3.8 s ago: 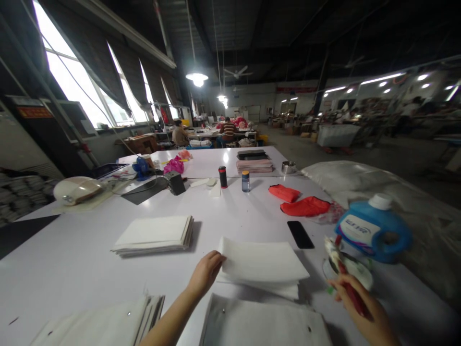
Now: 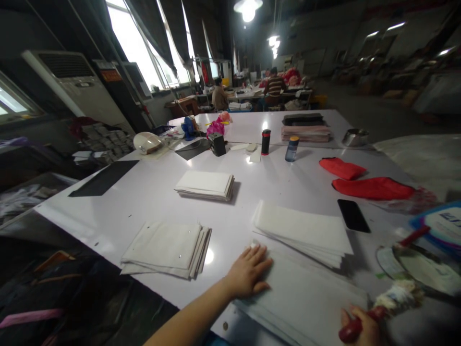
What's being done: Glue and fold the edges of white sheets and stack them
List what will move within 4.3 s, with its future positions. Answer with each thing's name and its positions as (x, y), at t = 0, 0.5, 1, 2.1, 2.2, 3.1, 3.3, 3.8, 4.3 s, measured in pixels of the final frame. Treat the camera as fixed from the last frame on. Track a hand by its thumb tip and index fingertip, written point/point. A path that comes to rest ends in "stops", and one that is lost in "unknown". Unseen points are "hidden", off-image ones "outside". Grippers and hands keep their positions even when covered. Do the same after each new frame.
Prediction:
red-handled glue brush: hidden hidden (382, 310) (421, 324) (417, 317) (378, 242) (371, 229) (288, 205) (298, 212)
white panel with metal studs: (163, 245) (161, 244) (199, 217) (309, 315) (301, 311) (304, 275) stops
left hand: (268, 288)/(271, 259) (181, 260)/(183, 257) (196, 230)/(196, 233) (236, 290)/(227, 290) (236, 290)/(227, 290) (243, 236)/(242, 236) (255, 221)/(258, 222) (255, 219)/(257, 216) (254, 218)/(257, 218)

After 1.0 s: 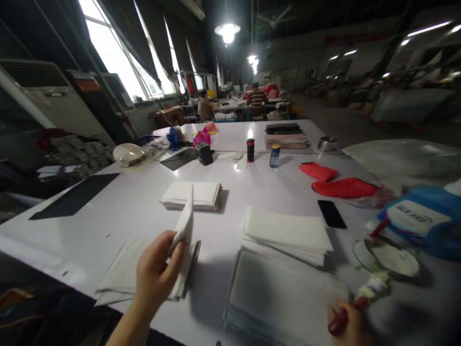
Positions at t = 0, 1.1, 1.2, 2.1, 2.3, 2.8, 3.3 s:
red-handled glue brush: (361, 301) (391, 308) (388, 302) (350, 237) (343, 226) (274, 210) (282, 215)
white panel with metal studs: (183, 229) (294, 315) (289, 314) (290, 276) stops
left hand: (182, 243)/(182, 246) (227, 302)/(219, 304) (227, 302)/(218, 304) (232, 245)/(231, 245) (244, 228)/(247, 229) (244, 227)/(245, 223) (243, 226)/(246, 225)
right hand: (326, 309)/(336, 304) (364, 315)/(377, 314) unknown

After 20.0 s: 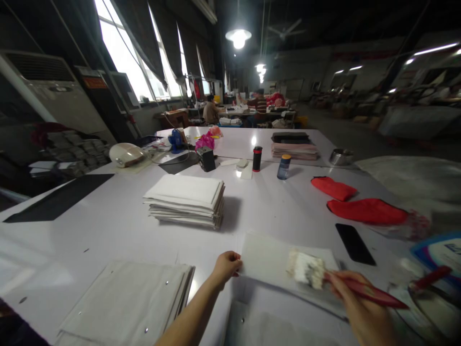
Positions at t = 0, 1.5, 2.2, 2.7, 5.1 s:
red-handled glue brush: (331, 279) (435, 317) outside hidden hidden
plain white sheet: (288, 266) (293, 268) (308, 298) outside outside
white panel with metal studs: (122, 303) (122, 303) (122, 303) (122, 303) (98, 335)
left hand: (239, 263)/(240, 261) (242, 279)/(243, 256) (233, 265)/(238, 266) (233, 320)/(225, 307) (164, 322)/(159, 315)
right hand: (319, 268)/(323, 269) (433, 330)/(433, 313) outside unknown

